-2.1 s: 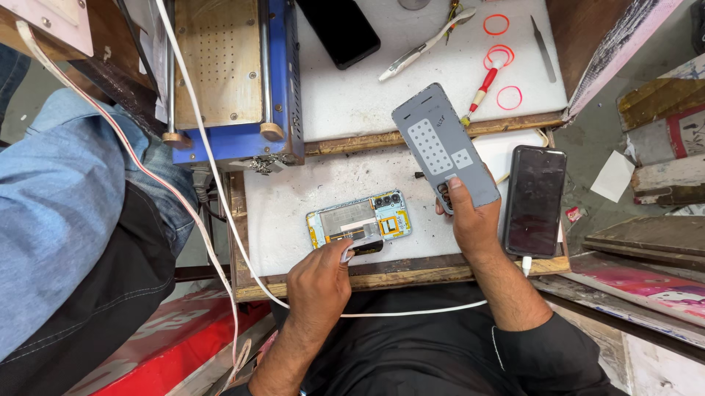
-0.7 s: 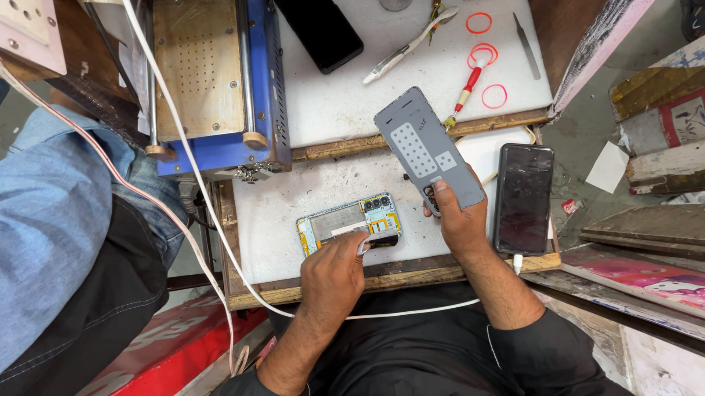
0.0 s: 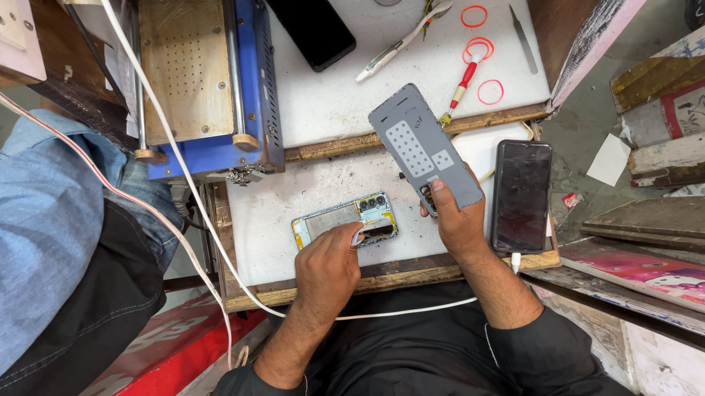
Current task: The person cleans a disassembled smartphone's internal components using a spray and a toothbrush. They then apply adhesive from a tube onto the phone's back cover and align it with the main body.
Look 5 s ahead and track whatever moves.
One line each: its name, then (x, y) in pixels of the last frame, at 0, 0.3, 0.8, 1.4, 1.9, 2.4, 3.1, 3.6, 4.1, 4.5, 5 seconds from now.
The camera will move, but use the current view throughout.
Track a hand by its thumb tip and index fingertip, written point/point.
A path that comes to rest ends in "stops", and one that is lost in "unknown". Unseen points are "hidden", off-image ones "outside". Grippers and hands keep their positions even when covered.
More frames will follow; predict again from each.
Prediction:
grey phone back cover: (424, 147) (426, 146) (426, 147) (427, 148) (429, 148) (423, 146) (241, 223) (236, 220) stops
opened smartphone body: (344, 224) (344, 224) (344, 224) (344, 224) (344, 224) (344, 224) (344, 224) (342, 230) (366, 238) (376, 232) (400, 245)
black and yellow adhesive tube: (373, 232) (372, 228) (368, 216) (367, 207) (347, 187) (337, 83) (328, 93) stops
left hand: (353, 238)/(356, 222) (349, 236)/(355, 219) (348, 224)/(350, 210) (344, 215)/(347, 199) (333, 189)/(335, 182) (333, 105)/(300, 75) (242, 237)/(221, 215) (297, 267)/(274, 240) (387, 280)/(322, 206) (391, 266)/(333, 219) (337, 260)/(320, 232)
right hand: (437, 182)/(432, 170) (437, 180)/(432, 170) (438, 180)/(432, 170) (438, 180)/(432, 171) (440, 178)/(435, 168) (443, 173)/(439, 162) (383, 240)/(378, 195) (340, 266)/(290, 222) (383, 264)/(349, 182) (378, 255)/(386, 218) (397, 259)/(399, 250)

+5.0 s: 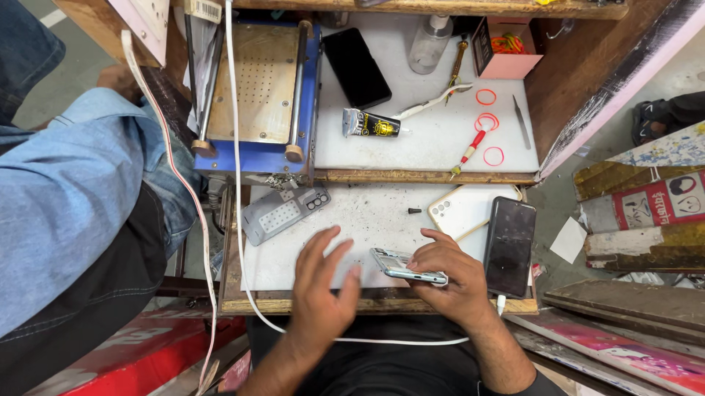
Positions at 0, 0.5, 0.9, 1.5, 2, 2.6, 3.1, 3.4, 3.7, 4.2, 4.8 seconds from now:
opened smartphone body: (408, 268) (401, 271) (408, 261) (420, 257) (408, 241) (396, 250) (392, 264) stops
clear spray bottle: (430, 45) (430, 45) (430, 45) (448, 49) (383, 137) (347, 304) (381, 304) (381, 308) (381, 307) (381, 306) (371, 288)
left hand: (357, 269)/(348, 240) (275, 197)/(268, 188) (304, 183)/(296, 173) (462, 44)/(442, 6) (367, 165)/(363, 98) (354, 313)/(340, 242) (392, 323)/(389, 262) (391, 324)/(387, 267) (391, 321)/(386, 266) (390, 322)/(388, 265) (386, 302)/(366, 245)
right hand: (407, 279)/(413, 270) (402, 287)/(404, 277) (404, 274)/(412, 265) (420, 262)/(426, 256) (414, 248)/(423, 239) (398, 258)/(406, 249) (394, 275)/(397, 265) (395, 276)/(397, 265) (394, 276)/(396, 268) (393, 276)/(395, 266) (389, 272)/(398, 264)

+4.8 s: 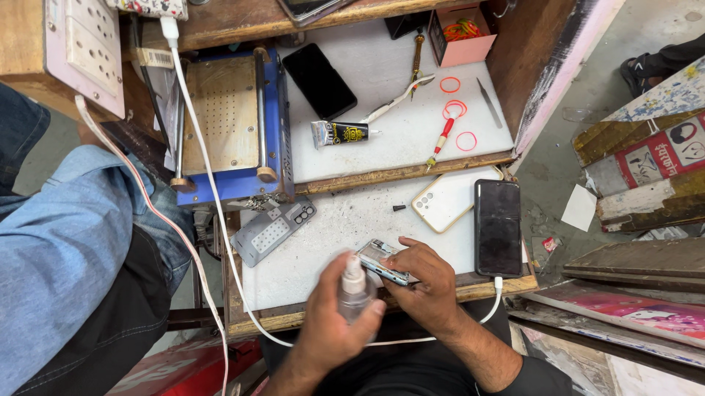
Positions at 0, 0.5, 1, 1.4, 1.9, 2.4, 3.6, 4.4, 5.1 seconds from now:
opened smartphone body: (386, 263) (397, 259) (397, 254) (396, 247) (386, 254) (382, 255) (387, 249) stops
clear spray bottle: (355, 293) (401, 68) (380, 55) stops
white toothbrush: (395, 100) (395, 100) (414, 91) (372, 121) (361, 269) (363, 273) (370, 266) (371, 259) (371, 271)
left hand: (377, 304)/(348, 250) (401, 92)/(403, 49) (391, 110)/(393, 107) (349, 172)/(342, 157) (360, 293)/(355, 268) (365, 294)/(358, 273) (365, 304)/(362, 266) (367, 306)/(367, 269) (371, 287)/(373, 279)
right hand: (379, 273)/(385, 264) (398, 274)/(403, 266) (397, 263)/(403, 255) (394, 252)/(401, 244) (386, 261)/(391, 249) (382, 260)/(385, 250) (387, 256)/(394, 246) (387, 254)/(395, 246) (384, 258)/(392, 252)

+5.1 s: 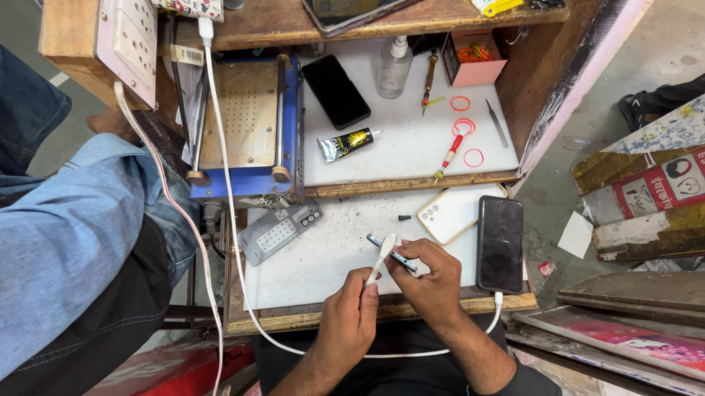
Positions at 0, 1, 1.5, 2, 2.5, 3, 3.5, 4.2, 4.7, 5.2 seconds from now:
left hand: (373, 286)/(376, 279) (363, 285)/(359, 262) (381, 273)/(382, 271) (382, 275)/(379, 268) (388, 289)/(391, 289) (377, 284)/(385, 288) (372, 285)/(372, 275) (363, 288)/(357, 267) (363, 289)/(357, 266) (369, 291)/(360, 269)

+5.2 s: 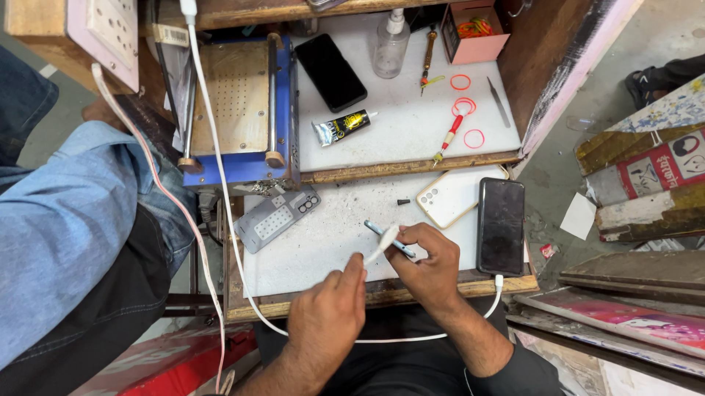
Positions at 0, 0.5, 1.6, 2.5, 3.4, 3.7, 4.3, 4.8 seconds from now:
white toothbrush: (370, 260) (372, 267) (367, 258) (373, 277) (365, 273) (294, 255) (294, 246) (294, 246)
left hand: (362, 277)/(353, 255) (366, 281)/(358, 261) (363, 275)/(359, 262) (371, 293)/(366, 277) (353, 285)/(349, 270) (297, 264)/(291, 251) (312, 99)/(310, 83) (314, 57)/(304, 49)
right hand: (389, 246)/(396, 241) (391, 252)/(396, 244) (391, 252)/(399, 243) (393, 260)/(401, 253) (392, 261)/(398, 254) (391, 253)/(400, 247) (394, 252)/(402, 247) (395, 249)/(404, 245)

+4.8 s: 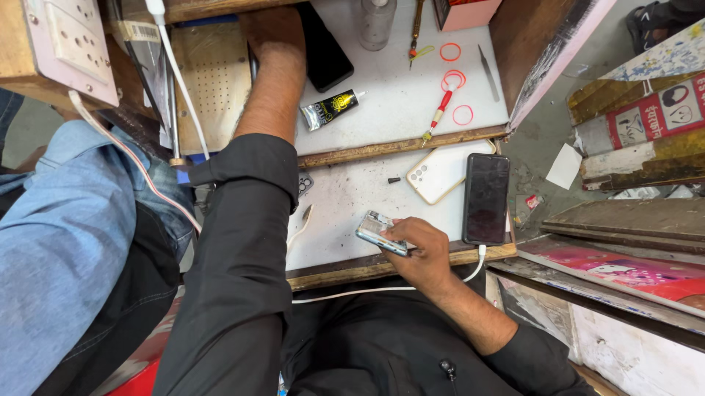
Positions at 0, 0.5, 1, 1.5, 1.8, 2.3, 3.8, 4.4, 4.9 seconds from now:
left hand: (288, 26)/(276, 17) (317, 36)/(316, 29) (362, 253)/(356, 246) (366, 253)/(361, 246) (369, 261)/(367, 256) (369, 257)/(365, 252) (361, 252)/(356, 246) (375, 262)/(368, 259) (375, 265)/(370, 260)

